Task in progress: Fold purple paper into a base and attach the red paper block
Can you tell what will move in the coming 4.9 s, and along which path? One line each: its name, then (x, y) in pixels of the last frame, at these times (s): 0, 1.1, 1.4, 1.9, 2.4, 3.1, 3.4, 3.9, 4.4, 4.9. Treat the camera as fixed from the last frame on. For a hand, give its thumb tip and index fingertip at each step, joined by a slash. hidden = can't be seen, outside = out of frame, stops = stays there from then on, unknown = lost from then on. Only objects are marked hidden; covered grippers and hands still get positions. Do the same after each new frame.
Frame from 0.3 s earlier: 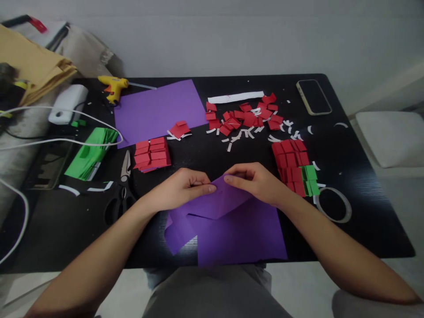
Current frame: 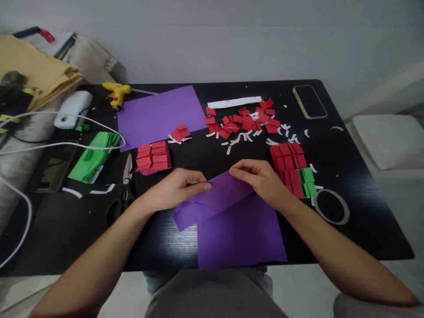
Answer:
folded purple paper: (212, 199) (216, 183) (223, 198) (220, 193) (223, 198) (224, 200) (224, 203) (224, 205) (223, 201) (214, 195)
left hand: (213, 187)/(204, 195) (197, 162)/(192, 163) (210, 178)/(207, 177) (205, 171)/(201, 172) (215, 176)/(211, 173) (213, 177)/(213, 177) (216, 179)/(215, 181) (214, 178)/(213, 183) (210, 173)/(210, 173) (197, 174)/(192, 183)
right hand: (229, 170)/(228, 176) (227, 175)/(228, 181) (221, 189)/(235, 202) (222, 184)/(222, 192) (218, 180)/(233, 197) (219, 182)/(218, 186) (216, 184)/(216, 190) (220, 179)/(216, 186) (216, 184)/(216, 191) (222, 185)/(219, 181)

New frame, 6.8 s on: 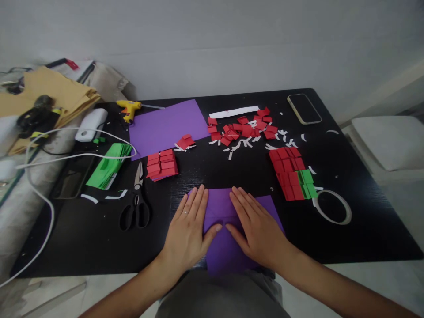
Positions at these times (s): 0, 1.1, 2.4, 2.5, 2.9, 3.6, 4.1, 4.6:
folded purple paper: (219, 204) (215, 203) (217, 203) (217, 203) (214, 202) (212, 206) (207, 209) (208, 212)
left hand: (220, 224)/(209, 191) (207, 226)/(197, 194) (215, 227)/(208, 193) (211, 227)/(203, 194) (197, 228)/(190, 195) (208, 180)/(209, 174) (210, 175)/(205, 175) (212, 175)/(210, 176)
right hand: (229, 223)/(229, 192) (229, 217)/(231, 186) (230, 217)/(231, 187) (232, 218)/(234, 188) (234, 215)/(232, 186) (230, 183)/(218, 169) (220, 176)/(221, 162) (220, 179)/(221, 175)

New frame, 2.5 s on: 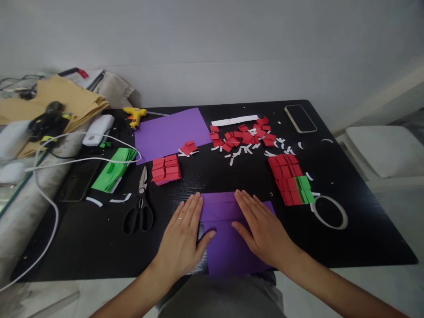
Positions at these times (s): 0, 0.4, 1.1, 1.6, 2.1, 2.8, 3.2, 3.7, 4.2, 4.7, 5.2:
folded purple paper: (219, 207) (216, 206) (215, 210) (210, 213) (211, 216) (224, 220) (222, 210) (225, 209) (225, 209) (220, 195) (214, 211)
left hand: (213, 231)/(206, 198) (200, 232)/(194, 199) (211, 185)/(212, 179) (214, 180)/(208, 179) (215, 180)/(213, 181) (218, 186)/(217, 184) (212, 186)/(216, 188) (215, 180)/(213, 185) (216, 183)/(213, 181) (204, 171)/(200, 171) (205, 170)/(199, 169)
right hand: (234, 222)/(236, 192) (236, 219)/(234, 191) (232, 188)/(220, 174) (223, 181)/(224, 167) (223, 183)/(224, 180) (224, 187)/(222, 183) (225, 187)/(227, 179) (227, 186)/(230, 182) (230, 182)/(235, 170) (230, 183)/(230, 184) (235, 183)/(223, 182)

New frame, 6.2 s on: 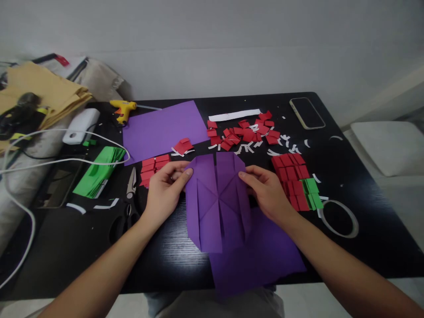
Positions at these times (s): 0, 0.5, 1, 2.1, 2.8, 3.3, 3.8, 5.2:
folded purple paper: (217, 201) (216, 211) (220, 225) (224, 231) (221, 232) (224, 224) stops
left hand: (194, 170)/(192, 165) (199, 173)/(197, 167) (203, 178)/(198, 173) (215, 191)/(211, 181) (213, 192)/(211, 192) (212, 194)/(212, 184) (216, 195)/(216, 195) (215, 195)/(213, 197)
right hand: (237, 173)/(239, 176) (235, 179)/(232, 170) (243, 174)/(229, 167) (226, 190)/(229, 175) (226, 198)/(227, 188) (223, 198)/(228, 191) (222, 197)/(221, 189) (224, 194)/(220, 189)

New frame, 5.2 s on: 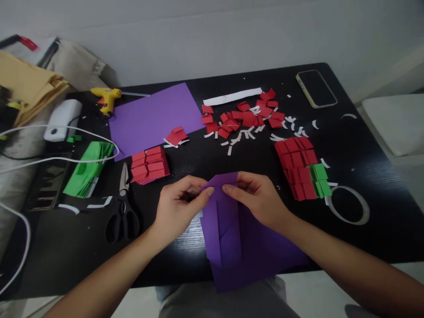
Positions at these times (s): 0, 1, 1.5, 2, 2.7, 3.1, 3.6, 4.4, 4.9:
folded purple paper: (221, 221) (222, 213) (232, 196) (209, 142) (216, 152) (224, 173) (221, 243) (219, 242) (206, 234)
left hand: (212, 189)/(210, 191) (206, 181)/(204, 187) (190, 198)/(197, 187) (207, 195)/(200, 193) (207, 182)/(204, 178) (213, 206)/(214, 183) (206, 206)/(209, 204) (213, 195)/(210, 199) (203, 179)/(199, 185)
right hand: (222, 188)/(217, 182) (228, 178)/(230, 190) (250, 194)/(231, 181) (221, 194)/(222, 189) (219, 184)/(234, 179) (229, 191)/(222, 185) (222, 214)/(218, 186) (214, 197)/(217, 195) (220, 184)/(223, 184)

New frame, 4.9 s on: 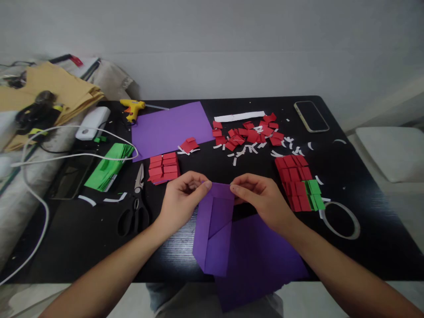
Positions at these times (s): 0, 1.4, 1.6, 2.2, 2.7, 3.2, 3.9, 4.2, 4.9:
folded purple paper: (214, 229) (220, 202) (222, 207) (222, 211) (218, 207) (217, 209) (217, 211) (220, 210) (221, 208)
left hand: (214, 182)/(209, 187) (214, 184)/(202, 171) (217, 188)/(204, 172) (210, 184)/(218, 184) (220, 191)/(217, 187) (216, 191)/(215, 189) (218, 192)/(200, 188) (213, 188)/(202, 186) (215, 188)/(214, 194)
right hand: (228, 187)/(231, 188) (224, 192)/(223, 171) (227, 185)/(227, 176) (232, 183)/(227, 181) (226, 191)/(234, 181) (225, 192)/(225, 189) (223, 194)/(224, 194) (224, 193)/(226, 194) (228, 191)/(228, 191)

